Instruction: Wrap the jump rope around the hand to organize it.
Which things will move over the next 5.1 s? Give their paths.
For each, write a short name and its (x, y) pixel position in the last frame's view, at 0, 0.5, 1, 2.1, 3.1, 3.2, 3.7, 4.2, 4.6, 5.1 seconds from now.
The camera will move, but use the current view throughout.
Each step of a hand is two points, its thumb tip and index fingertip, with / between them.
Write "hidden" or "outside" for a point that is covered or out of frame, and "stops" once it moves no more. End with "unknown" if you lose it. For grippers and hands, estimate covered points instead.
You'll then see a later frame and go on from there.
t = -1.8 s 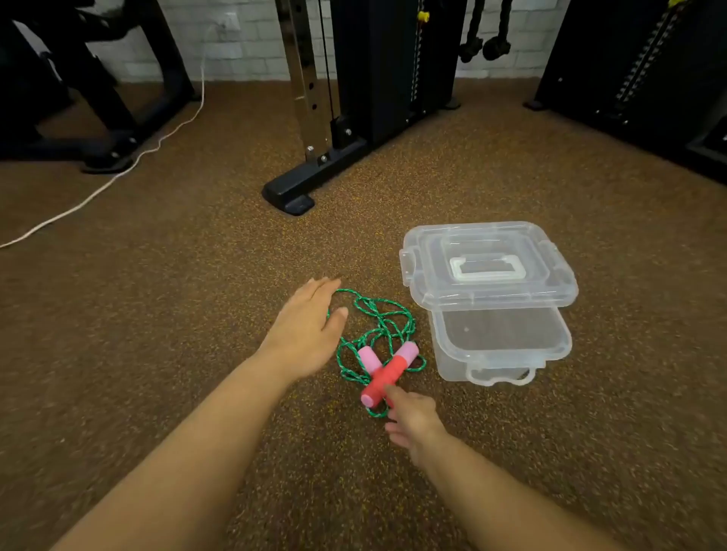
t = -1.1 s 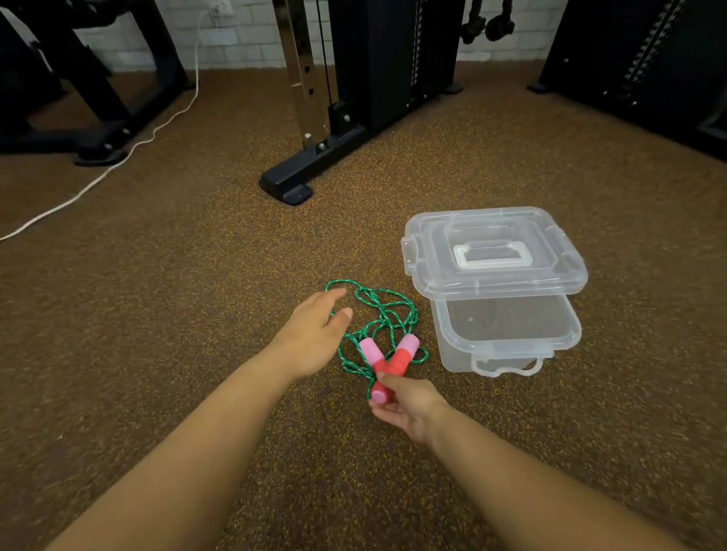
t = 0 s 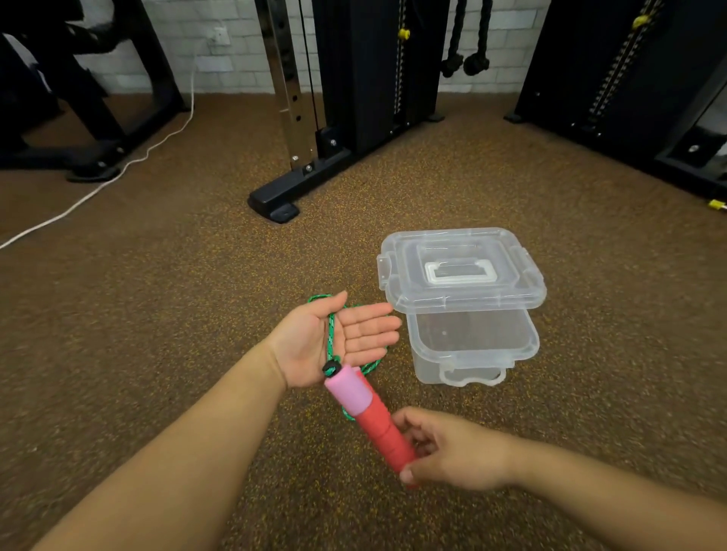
green jump rope with red and pink handles: (346, 384) (360, 382) (357, 389) (350, 393) (357, 371) (349, 377) (349, 398) (336, 377) (327, 375) (325, 374)
left hand: (351, 296)/(392, 315) (372, 278)/(423, 301) (404, 287)/(451, 329) (391, 266)/(431, 400) (355, 243)/(412, 307) (364, 250)/(418, 321) (426, 312)/(420, 364) (376, 271)/(353, 298) (356, 265)/(339, 291) (356, 269)/(339, 293)
right hand: (401, 476)/(381, 433) (388, 458)/(379, 390) (384, 342)/(367, 325) (410, 307)/(412, 324) (384, 386)/(384, 408) (390, 361)/(389, 389) (411, 297)/(411, 328) (433, 315)/(411, 314) (445, 335)/(440, 324) (445, 365)/(443, 393)

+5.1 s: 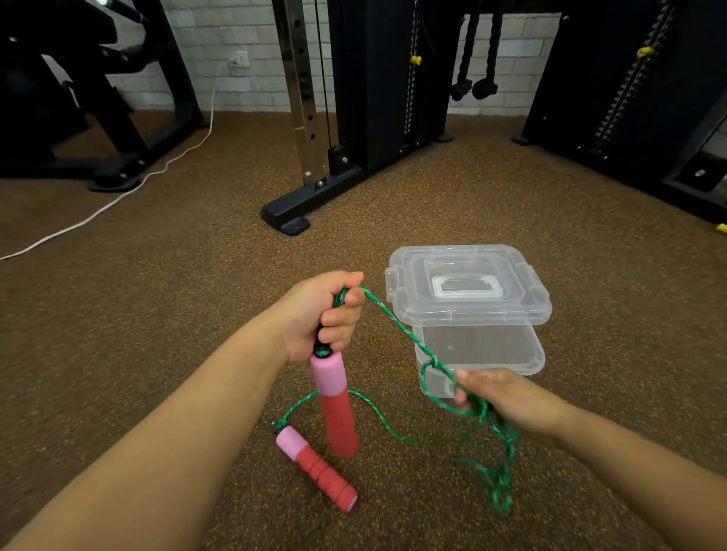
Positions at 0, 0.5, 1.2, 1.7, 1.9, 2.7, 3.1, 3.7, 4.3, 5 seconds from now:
green jump rope with red and pink handles: (333, 381) (347, 385) (369, 384) (371, 373) (377, 367) (351, 388) (349, 376) (342, 376) (363, 359) (356, 386)
left hand: (366, 280)/(349, 302) (380, 273)/(373, 300) (414, 282)/(444, 395) (396, 270)/(433, 287) (382, 250)/(423, 272) (426, 332)/(427, 371) (390, 271)/(375, 296) (384, 271)/(368, 294) (365, 255)/(410, 283) (428, 329)/(433, 370)
right hand: (450, 377)/(447, 405) (409, 341)/(390, 352) (426, 291)/(426, 314) (407, 359)/(400, 383) (408, 365)/(402, 388) (432, 305)/(427, 335) (432, 361)/(407, 355) (449, 403)/(442, 375) (390, 374)/(377, 388) (419, 313)/(419, 340)

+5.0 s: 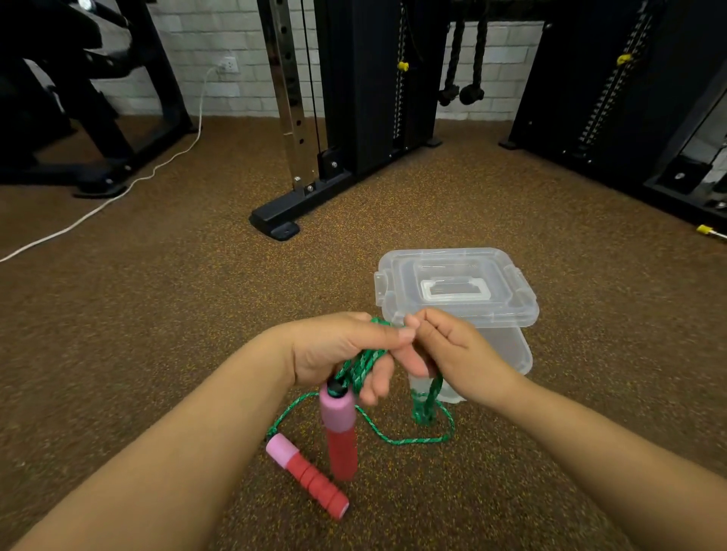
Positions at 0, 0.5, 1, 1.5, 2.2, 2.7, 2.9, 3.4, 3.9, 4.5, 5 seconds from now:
green jump rope with red and pink handles: (343, 392) (326, 369) (333, 380) (358, 361) (364, 378) (329, 383) (325, 384) (324, 383) (329, 388) (324, 383) (328, 382)
left hand: (414, 333)/(420, 375) (340, 241)/(331, 279) (382, 272)/(361, 308) (362, 253)/(406, 283) (394, 281)/(422, 389) (383, 282)/(370, 323) (384, 283)/(366, 325) (370, 273)/(352, 309) (394, 294)/(364, 327) (376, 275)/(350, 310) (382, 279)/(354, 313)
right hand: (406, 317)/(406, 344) (416, 384)/(401, 370) (406, 360)/(397, 326) (387, 375)/(372, 387) (410, 312)/(416, 327) (424, 323)/(405, 345) (413, 348)/(407, 344) (396, 453)/(386, 418) (420, 321)/(401, 319) (404, 385)/(414, 373) (415, 335)/(397, 345)

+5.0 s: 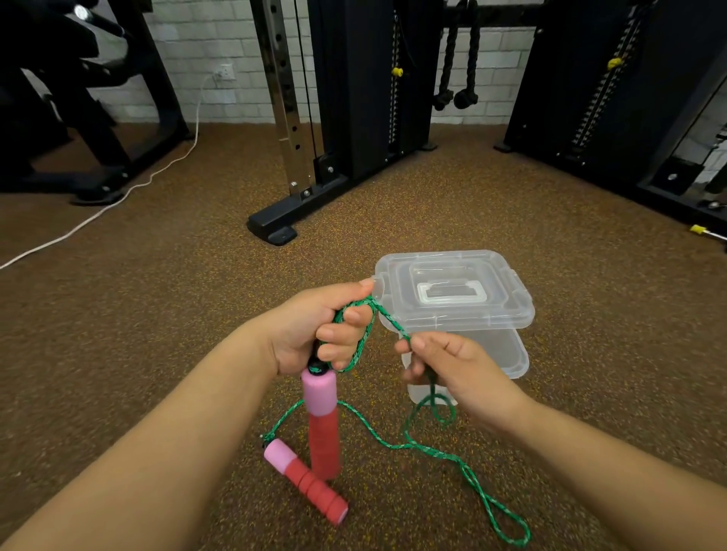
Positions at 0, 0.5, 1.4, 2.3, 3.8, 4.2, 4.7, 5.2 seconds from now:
green jump rope with red and pink handles: (324, 386) (361, 353) (347, 378) (362, 370) (366, 345) (361, 377) (354, 380) (352, 358)
left hand: (376, 283)/(349, 316) (361, 265)/(410, 293) (382, 269)/(382, 316) (380, 278)/(421, 355) (340, 248)/(405, 296) (384, 278)/(421, 358) (400, 279)/(391, 335) (345, 248)/(355, 291)
right hand: (411, 338)/(392, 348) (373, 396)/(370, 413) (422, 329)/(400, 348) (409, 302)/(408, 326) (375, 383)/(374, 404) (412, 297)/(402, 324) (420, 324)/(408, 350) (402, 362)/(397, 388)

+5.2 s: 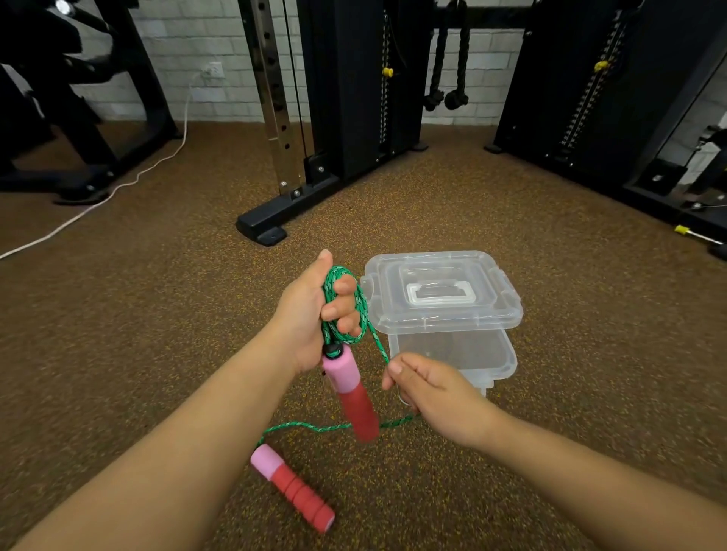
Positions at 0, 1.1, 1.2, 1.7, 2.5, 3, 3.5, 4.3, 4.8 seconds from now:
green jump rope with red and pink handles: (338, 361) (335, 389) (335, 389) (356, 342) (363, 340) (344, 373) (361, 348) (391, 365) (378, 361)
left hand: (331, 249)/(340, 293) (405, 304)/(397, 366) (403, 301)/(395, 358) (325, 230)/(368, 254) (357, 260)/(412, 316) (414, 302)/(398, 356) (338, 246)/(358, 286) (394, 248)/(391, 327) (408, 361)/(419, 347)
right hand: (390, 364)/(384, 391) (405, 313)/(402, 341) (406, 311)/(403, 341) (389, 368)/(385, 395) (394, 310)/(382, 336) (426, 290)/(417, 316) (388, 358)/(381, 356) (411, 312)/(374, 322) (395, 325)/(383, 332)

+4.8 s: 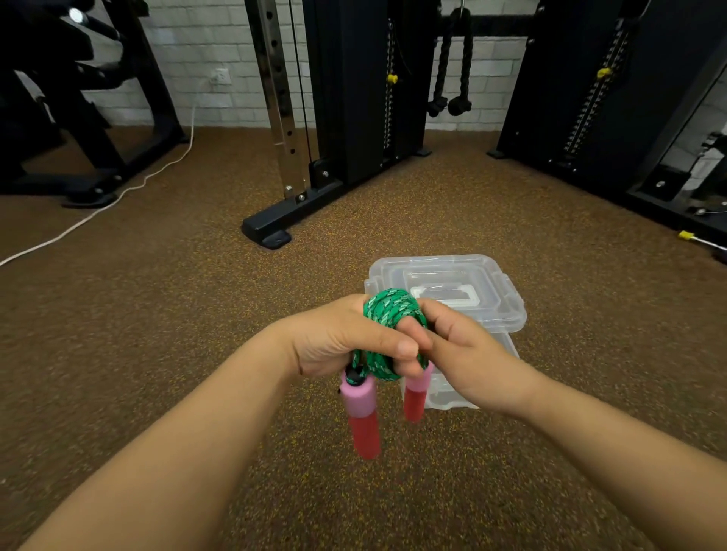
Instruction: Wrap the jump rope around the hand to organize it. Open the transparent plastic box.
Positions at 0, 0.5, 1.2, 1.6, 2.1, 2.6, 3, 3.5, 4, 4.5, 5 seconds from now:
green jump rope with red and pink handles: (384, 361) (391, 355) (405, 328) (421, 324) (414, 335) (405, 340) (402, 342) (394, 346) (359, 326) (296, 345) (309, 353)
transparent plastic box lid: (445, 292) (445, 292) (445, 292) (445, 292) (445, 292) (445, 292) (445, 292) (504, 261) (451, 270) (292, 383) (315, 402)
left hand: (414, 361)/(424, 347) (420, 350)/(433, 334) (394, 310)/(406, 296) (412, 303)/(414, 291) (415, 308)/(423, 297) (402, 310)/(411, 308) (403, 307)/(405, 310) (397, 311)/(398, 315) (368, 284)/(367, 294) (306, 311)/(308, 314) (318, 314)/(319, 319)
right hand: (400, 326)/(388, 333) (405, 315)/(398, 317) (419, 305)/(422, 311) (430, 292)/(419, 260) (420, 293)/(407, 257) (423, 302)/(411, 271) (517, 295)/(528, 286) (505, 318)/(506, 313) (478, 303)/(472, 299) (351, 387)/(356, 375) (383, 429)/(393, 421)

